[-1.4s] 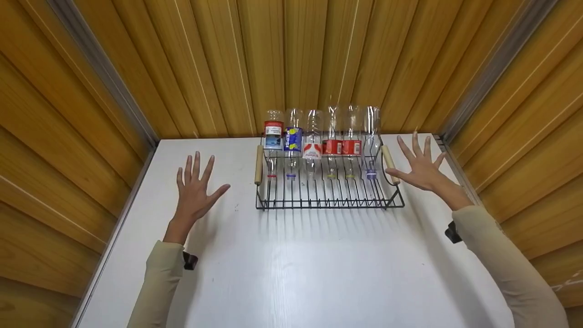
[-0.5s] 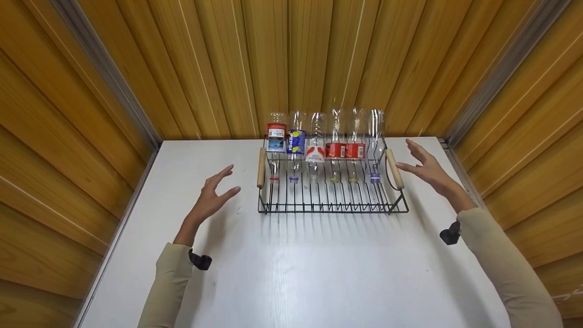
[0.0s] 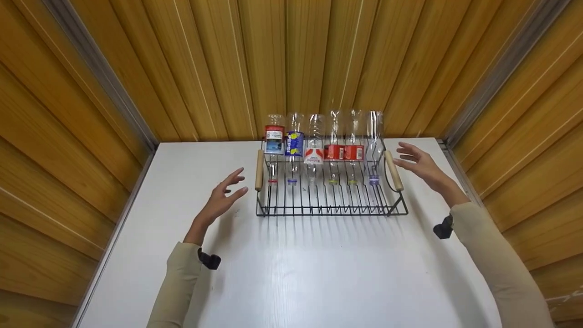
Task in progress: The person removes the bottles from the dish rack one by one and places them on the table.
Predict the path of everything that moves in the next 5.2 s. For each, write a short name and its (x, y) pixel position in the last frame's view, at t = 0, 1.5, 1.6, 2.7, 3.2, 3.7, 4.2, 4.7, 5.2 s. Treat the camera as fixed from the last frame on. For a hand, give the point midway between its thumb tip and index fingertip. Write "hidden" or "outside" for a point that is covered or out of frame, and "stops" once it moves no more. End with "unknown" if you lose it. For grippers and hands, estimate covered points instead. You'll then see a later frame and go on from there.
clear purple-tinted bottle: (374, 144) (374, 144) (374, 144) (376, 141) (376, 138) (377, 135) (377, 134) (375, 135) (362, 142)
left hand: (250, 181) (264, 183) (265, 183) (267, 182) (266, 182) stops
right hand: (402, 154) (389, 146) (388, 146) (381, 145) (383, 141) (384, 139) (385, 139) (385, 138) (371, 146)

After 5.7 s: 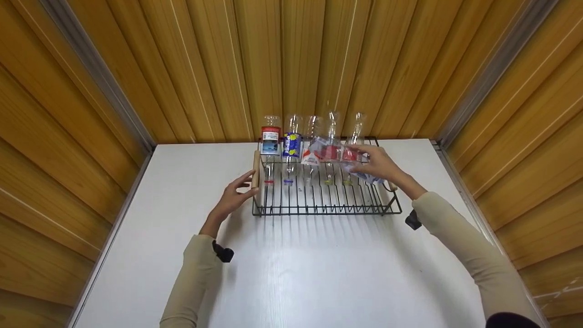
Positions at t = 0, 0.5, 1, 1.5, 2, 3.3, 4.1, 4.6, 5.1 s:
clear purple-tinted bottle: (342, 158) (334, 167) (315, 178) (309, 180) (304, 177) (259, 141) (236, 142) (222, 149) (229, 167)
left hand: (262, 182) (268, 167) (301, 181) (303, 183) (295, 180) (252, 162) (238, 167) (233, 167) (237, 180)
right hand: (354, 161) (346, 173) (330, 183) (325, 185) (336, 180) (388, 172) (393, 173) stops

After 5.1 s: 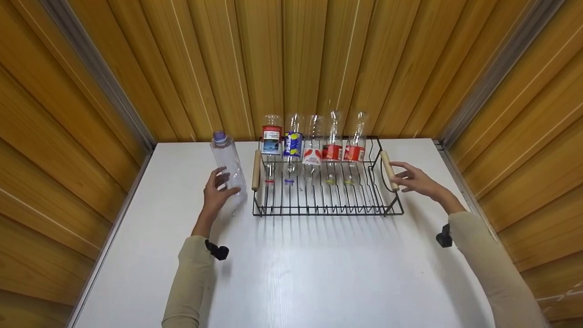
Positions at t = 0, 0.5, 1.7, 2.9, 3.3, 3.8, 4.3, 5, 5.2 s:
clear purple-tinted bottle: (229, 167) (235, 169) (243, 156) stops
left hand: (237, 180) (243, 187) (250, 172) (251, 180) (259, 183) stops
right hand: (396, 174) (396, 174) (395, 174) (395, 174) (395, 174) (396, 174) (394, 170) (369, 156) (366, 155)

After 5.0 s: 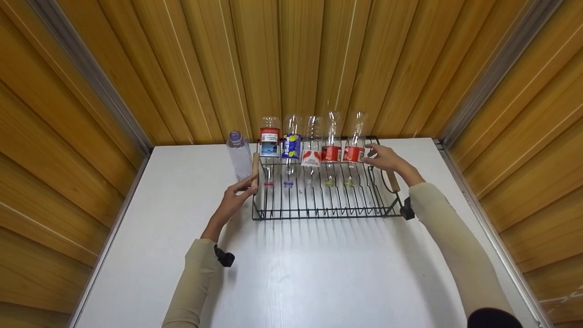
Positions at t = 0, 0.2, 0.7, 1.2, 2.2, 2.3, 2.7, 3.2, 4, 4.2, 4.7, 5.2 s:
clear Coca-Cola bottle with red label: (354, 150) (354, 150) (355, 151) (355, 150) (359, 145) (361, 145) (369, 143) (357, 145) (338, 166) (334, 171) (329, 175) (327, 175)
right hand: (369, 156) (366, 155) (361, 158) (360, 160) (368, 153) (370, 152) (379, 151) (373, 155) (361, 170) (359, 173) (353, 177) (352, 177)

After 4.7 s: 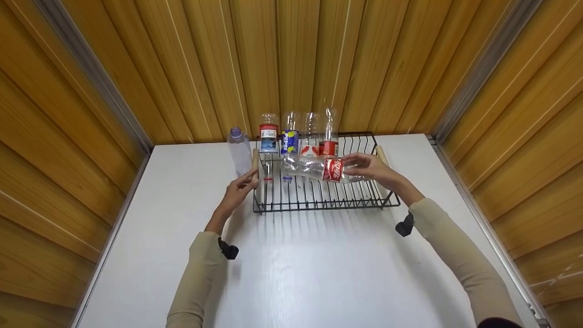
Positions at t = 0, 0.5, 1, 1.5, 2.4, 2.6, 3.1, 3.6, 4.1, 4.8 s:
clear Coca-Cola bottle with red label: (326, 169) (325, 169) (323, 173) (319, 179) (310, 179) (305, 176) (284, 169) (259, 159) (230, 152) (206, 152)
left hand: (262, 177) (262, 177) (280, 165) (292, 178) (290, 185) (286, 185) (268, 183) (251, 180) (233, 174) (217, 171)
right hand: (349, 170) (349, 170) (347, 174) (342, 178) (339, 176) (348, 173) (372, 166) (387, 163) (393, 169) (393, 171)

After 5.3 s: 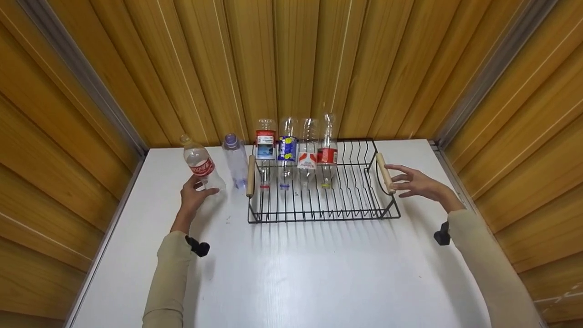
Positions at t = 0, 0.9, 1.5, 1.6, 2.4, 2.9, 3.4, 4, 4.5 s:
clear Coca-Cola bottle with red label: (201, 167) (213, 168) stops
left hand: (215, 183) (222, 182) (220, 183) (217, 183) (238, 197) (257, 193) stops
right hand: (394, 180) (394, 180) (394, 180) (394, 179) (393, 180) (394, 180) (390, 168) (356, 161) (338, 163)

